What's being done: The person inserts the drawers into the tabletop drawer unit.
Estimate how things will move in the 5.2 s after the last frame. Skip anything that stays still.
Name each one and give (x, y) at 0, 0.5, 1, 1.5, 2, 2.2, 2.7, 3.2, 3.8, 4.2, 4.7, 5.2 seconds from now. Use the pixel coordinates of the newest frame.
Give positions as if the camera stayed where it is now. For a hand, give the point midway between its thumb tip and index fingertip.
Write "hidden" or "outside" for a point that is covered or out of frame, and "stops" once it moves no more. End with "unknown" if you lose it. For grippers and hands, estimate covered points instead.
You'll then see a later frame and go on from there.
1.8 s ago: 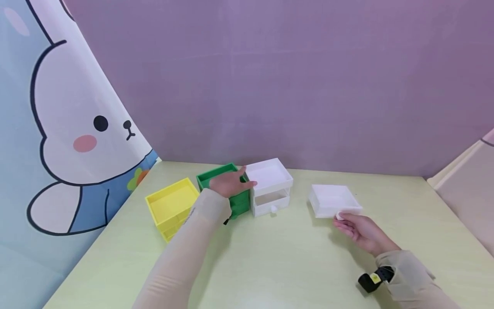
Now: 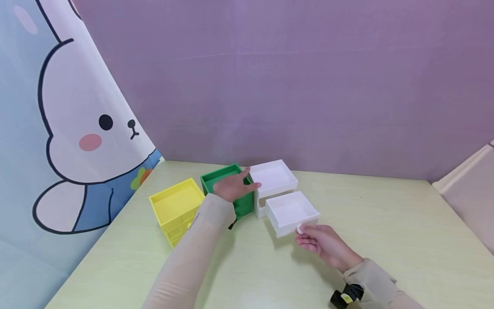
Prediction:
small white plastic drawer: (293, 213) (289, 210) (286, 211) (284, 209) (283, 209) (283, 209) (283, 208) (282, 211) (281, 208) stops
right hand: (297, 231) (293, 228) (289, 229) (289, 227) (287, 227) (286, 227) (286, 226) (284, 229) (282, 226) (281, 227) (284, 222) (286, 222)

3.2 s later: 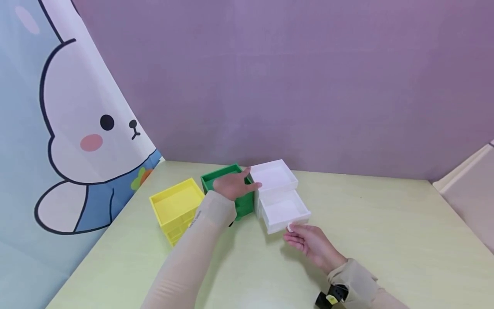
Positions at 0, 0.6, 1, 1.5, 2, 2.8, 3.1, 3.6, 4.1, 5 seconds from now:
small white plastic drawer: (284, 210) (282, 208) (282, 207) (281, 205) (281, 205) (282, 204) (280, 203) stops
right hand: (286, 228) (284, 226) (283, 226) (286, 222) (288, 222) (289, 219) (286, 218) (284, 216) (282, 212) (278, 206)

